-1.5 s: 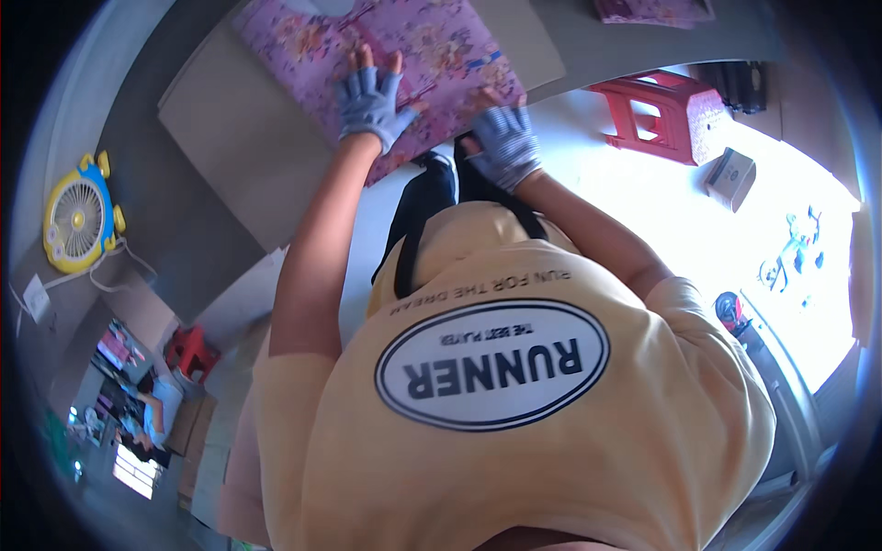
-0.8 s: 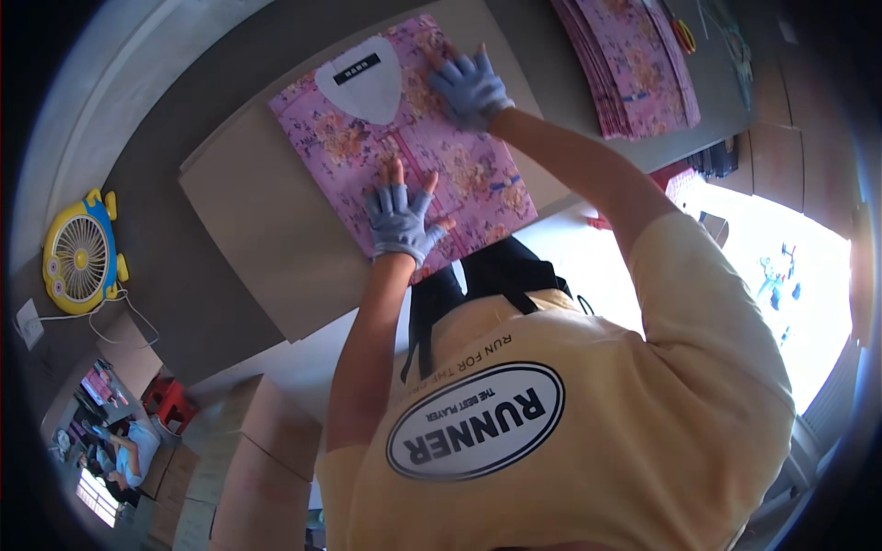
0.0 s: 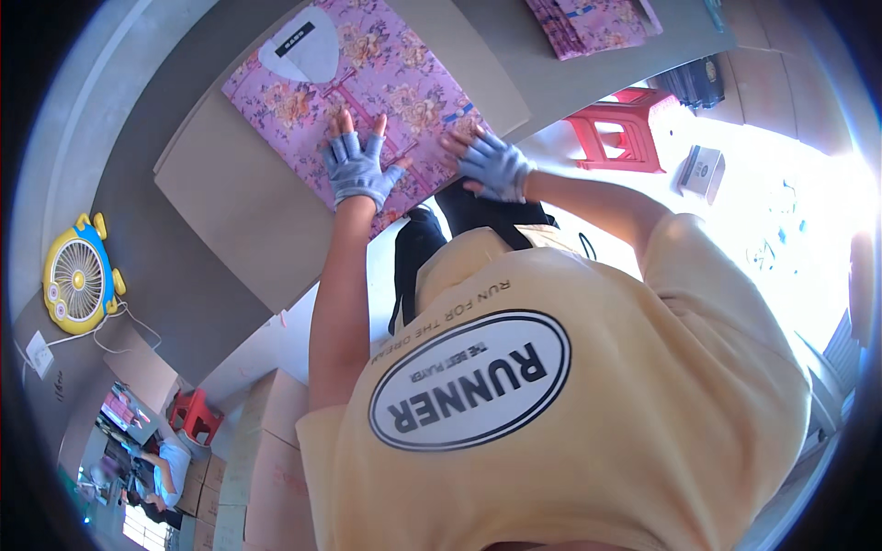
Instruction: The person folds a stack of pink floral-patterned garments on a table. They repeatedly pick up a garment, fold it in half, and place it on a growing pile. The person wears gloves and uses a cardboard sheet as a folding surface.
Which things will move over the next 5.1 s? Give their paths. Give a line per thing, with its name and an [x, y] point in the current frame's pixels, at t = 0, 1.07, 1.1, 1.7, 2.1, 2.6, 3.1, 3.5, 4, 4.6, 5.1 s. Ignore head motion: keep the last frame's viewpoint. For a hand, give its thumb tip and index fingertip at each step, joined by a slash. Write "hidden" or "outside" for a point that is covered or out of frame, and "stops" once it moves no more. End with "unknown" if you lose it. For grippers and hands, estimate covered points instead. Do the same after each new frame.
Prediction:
pink floral paper garment: [358, 107] outside outside outside stops
pink floral paper garment: [248, 200] [248, 200] [248, 200] [331, 111] [332, 124] [359, 100] [367, 93] [381, 83] [370, 100] [373, 104] [378, 116]
left hand: [409, 160]/[382, 111] [585, 3]/outside [584, 3]/outside [448, 123]/[431, 106] [458, 165]/[448, 135] [264, 193]/[249, 212] [258, 215]/[247, 234] [300, 119]/[272, 111] [332, 86]/[312, 74] [348, 92]/[325, 77] [402, 123]/[376, 101]
right hand: [466, 182]/[443, 152] [624, 32]/[634, 20] [622, 36]/[637, 23] [464, 33]/[481, 18] [470, 19]/[481, 7] outside outside [444, 1]/outside [362, 69]/[357, 34] [359, 87]/[351, 54] [357, 6]/outside

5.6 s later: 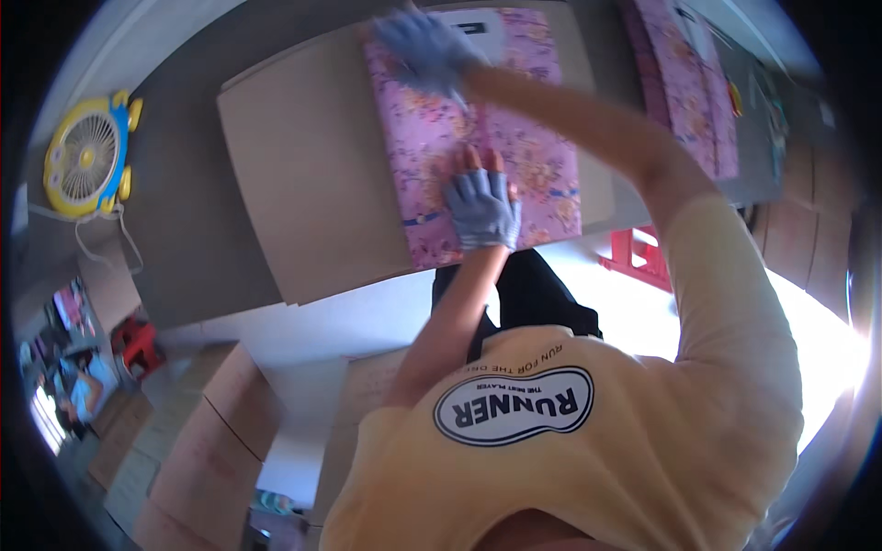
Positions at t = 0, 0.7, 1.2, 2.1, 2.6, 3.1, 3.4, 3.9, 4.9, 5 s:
pink floral paper garment: [478, 138] [484, 131] [480, 134] [683, 87] [702, 100] stops
pink floral paper garment: [310, 172] [310, 172] [310, 172] [310, 172] [310, 172] [422, 138] [458, 125] [493, 128] [459, 145] [455, 146]
left hand: [513, 187]/[497, 155] [525, 188]/[505, 156] [524, 207]/[511, 173] [681, 130]/[683, 101] [643, 167]/[651, 136] [566, 220]/[566, 193] [318, 189]/[291, 194] [428, 124]/[393, 90] [490, 169]/[472, 136] [493, 171]/[478, 138]
right hand: [393, 57]/[384, 23] [377, 336]/[343, 328] [392, 321]/[373, 312] [712, 118]/[719, 102] [697, 112]/[711, 99] [581, 93]/[598, 94] [627, 85]/[633, 85] [575, 71]/[571, 41] [481, 46]/[482, 25] [487, 10]/outside

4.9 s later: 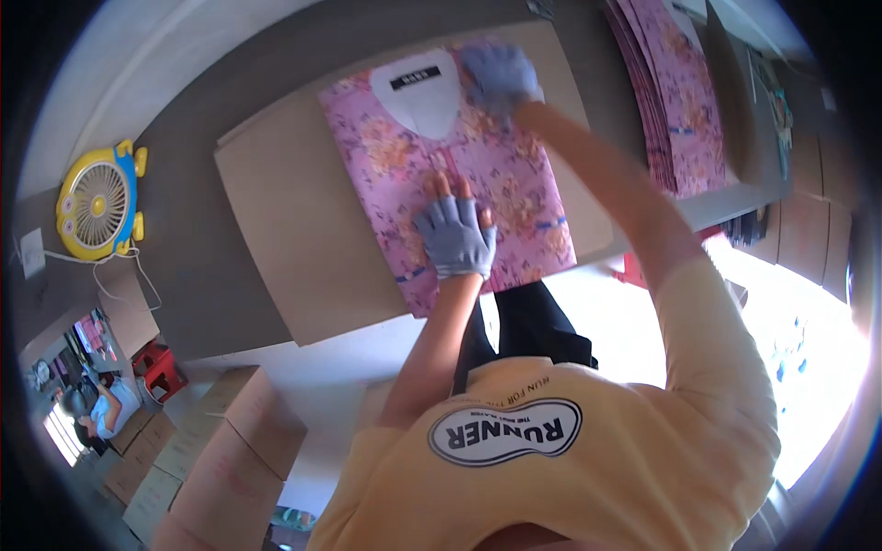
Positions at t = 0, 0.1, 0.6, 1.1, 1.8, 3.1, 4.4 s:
pink floral paper garment: [452, 179] [445, 180] [461, 166] [484, 151] [415, 174] [628, 69] hidden
red plastic stool: [634, 269] [634, 269] [634, 269] [634, 269] [634, 269] [634, 269] [603, 293]
left hand: [479, 206]/[458, 176] [482, 208]/[464, 177] [484, 207]/[463, 179] [509, 216]/[482, 188] [393, 231]/[373, 215] [721, 156]/[730, 132] [567, 298]/[543, 288]
right hand: [460, 77]/[459, 54] [462, 38]/[464, 12] [473, 204]/[452, 174] [372, 327]/[348, 315] [549, 229]/[564, 194] [666, 307]/[674, 313] [629, 272]/[612, 268]

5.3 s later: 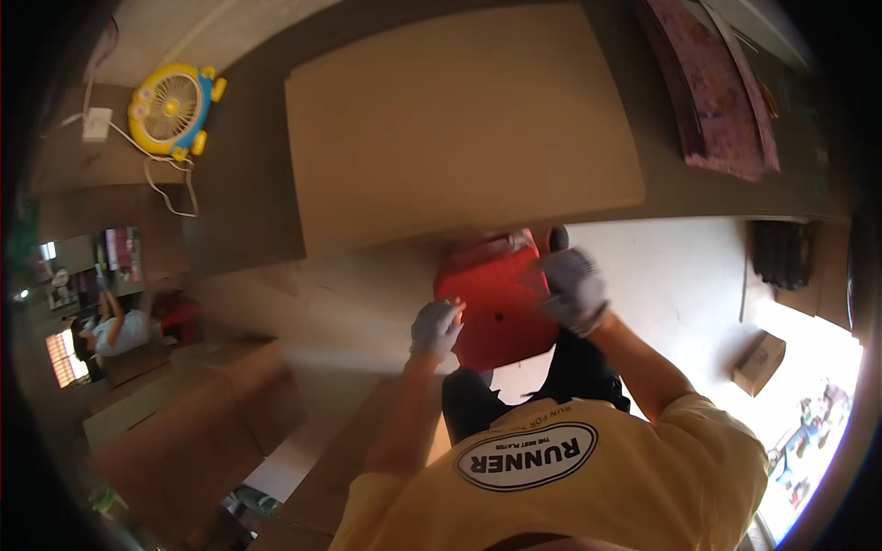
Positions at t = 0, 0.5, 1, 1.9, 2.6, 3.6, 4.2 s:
pink floral paper garment: [462, 131] [457, 116] [476, 115] [495, 128] [491, 127] [484, 137] [481, 123]
red plastic stool: [493, 303] [482, 255] stops
left hand: [460, 316]/[455, 298] [317, 193]/[284, 205] [347, 175]/[327, 160] [320, 168]/[308, 174] [474, 107]/[460, 78] [455, 95]/[443, 69] [469, 86]/[462, 60]
right hand: [541, 284]/[543, 255] [594, 136]/[618, 114] [608, 120]/[632, 111] [673, 117]/[664, 102] [505, 102]/[515, 64] [480, 128]/[490, 90] [491, 70]/[493, 42]

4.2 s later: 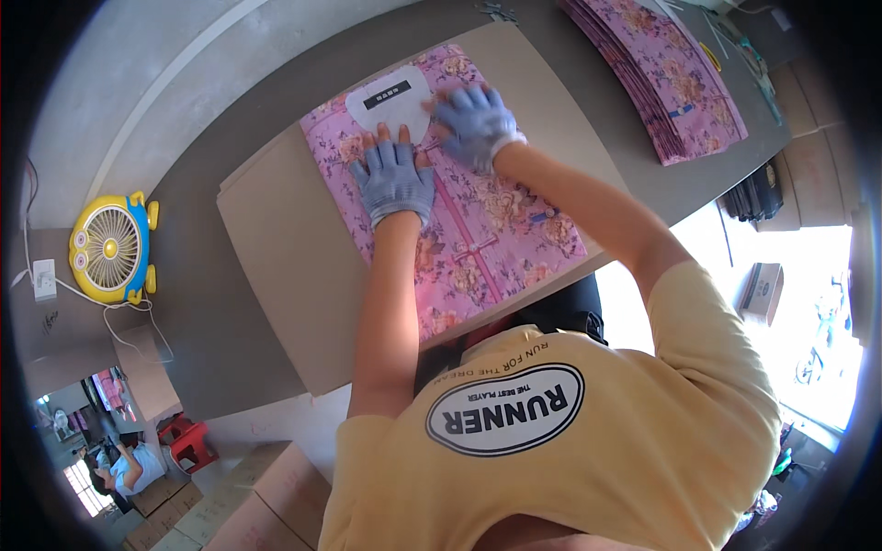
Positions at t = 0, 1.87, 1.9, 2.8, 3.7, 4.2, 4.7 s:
pink floral paper garment: [444, 193] [434, 250] [437, 248] [498, 235] [472, 231] [458, 212] [448, 199]
left hand: [419, 156]/[402, 126] [508, 261]/[496, 234] [507, 262]/[497, 236] [451, 246]/[441, 200] [464, 267]/[460, 218] stops
right hand: [438, 130]/[430, 95] [394, 434]/[365, 427] [399, 440]/[371, 433] [515, 316]/[502, 288] [488, 168]/[483, 127] [520, 264]/[512, 213] [417, 60]/[415, 30]

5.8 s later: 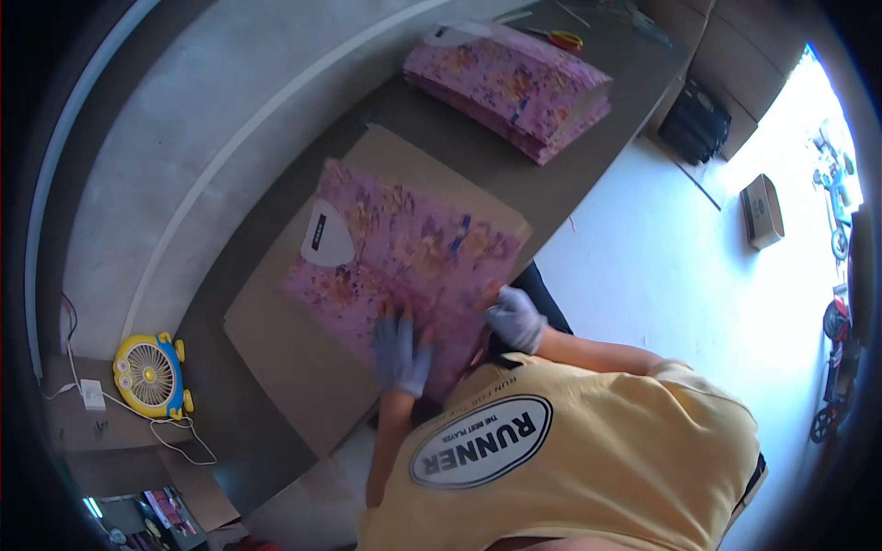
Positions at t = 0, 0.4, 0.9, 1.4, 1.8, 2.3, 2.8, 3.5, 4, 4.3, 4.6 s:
pink floral paper garment: [400, 269] [531, 68] [503, 90] stops
pink floral paper garment: [289, 365] [289, 365] [357, 297] [364, 286] [387, 271] [394, 271] [397, 285] [395, 282] [419, 301] [424, 303] [400, 287]
left hand: [424, 334]/[396, 303] [446, 357]/[421, 323] [429, 363]/[418, 344] [409, 382]/[392, 363] [297, 384]/[291, 387] [359, 262]/[323, 251] [362, 281]/[340, 260] [340, 241]/[319, 236] [343, 246]/[322, 234] [349, 242]/[328, 227] [353, 247]/[336, 230]
right hand: [485, 301]/[479, 290] [595, 72]/[596, 74] [456, 181]/[468, 166] [482, 145]/[488, 133] [497, 128]/[497, 126] [374, 201]/[359, 174] [379, 268]/[367, 229] [368, 266]/[354, 232] [369, 253]/[359, 220] [370, 250]/[360, 219] [377, 234]/[371, 203]

